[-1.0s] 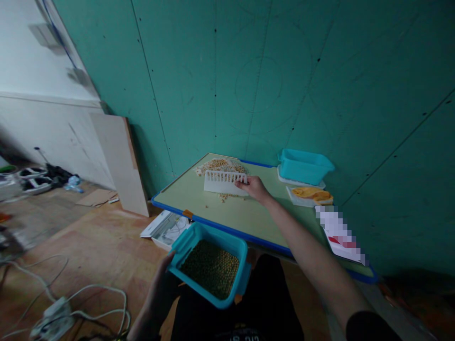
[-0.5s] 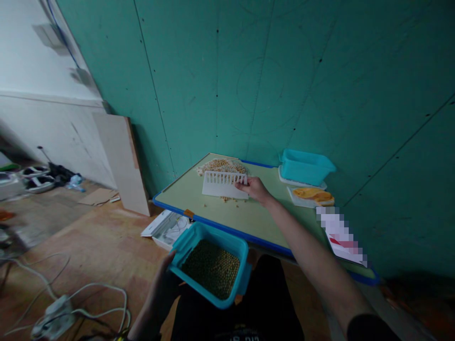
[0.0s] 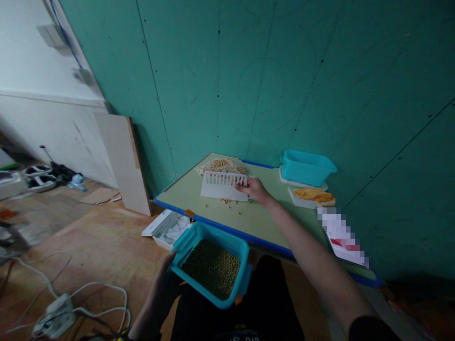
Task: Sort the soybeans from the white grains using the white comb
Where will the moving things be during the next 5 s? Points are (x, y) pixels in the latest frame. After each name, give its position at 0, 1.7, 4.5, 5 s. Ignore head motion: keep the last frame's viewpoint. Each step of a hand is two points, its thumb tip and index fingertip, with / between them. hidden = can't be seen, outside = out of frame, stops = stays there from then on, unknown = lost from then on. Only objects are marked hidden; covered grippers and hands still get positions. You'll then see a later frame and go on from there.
white plastic comb: (223, 186) (267, 193) (246, 206) (243, 209)
left hand: (177, 251)/(178, 245) (181, 245)/(191, 241) unknown
right hand: (231, 187)/(235, 189) (276, 196)/(277, 202) (256, 212)/(253, 211) (252, 214)/(250, 214)

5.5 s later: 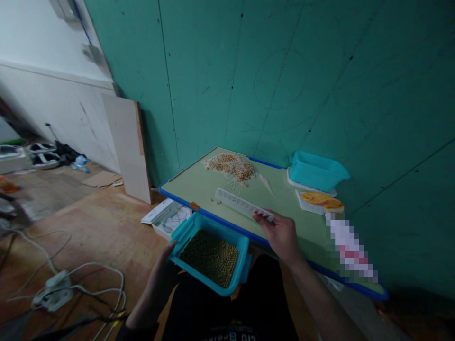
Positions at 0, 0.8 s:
white plastic comb: (243, 206) (257, 200)
right hand: (253, 215)/(249, 214) (266, 208)/(265, 210)

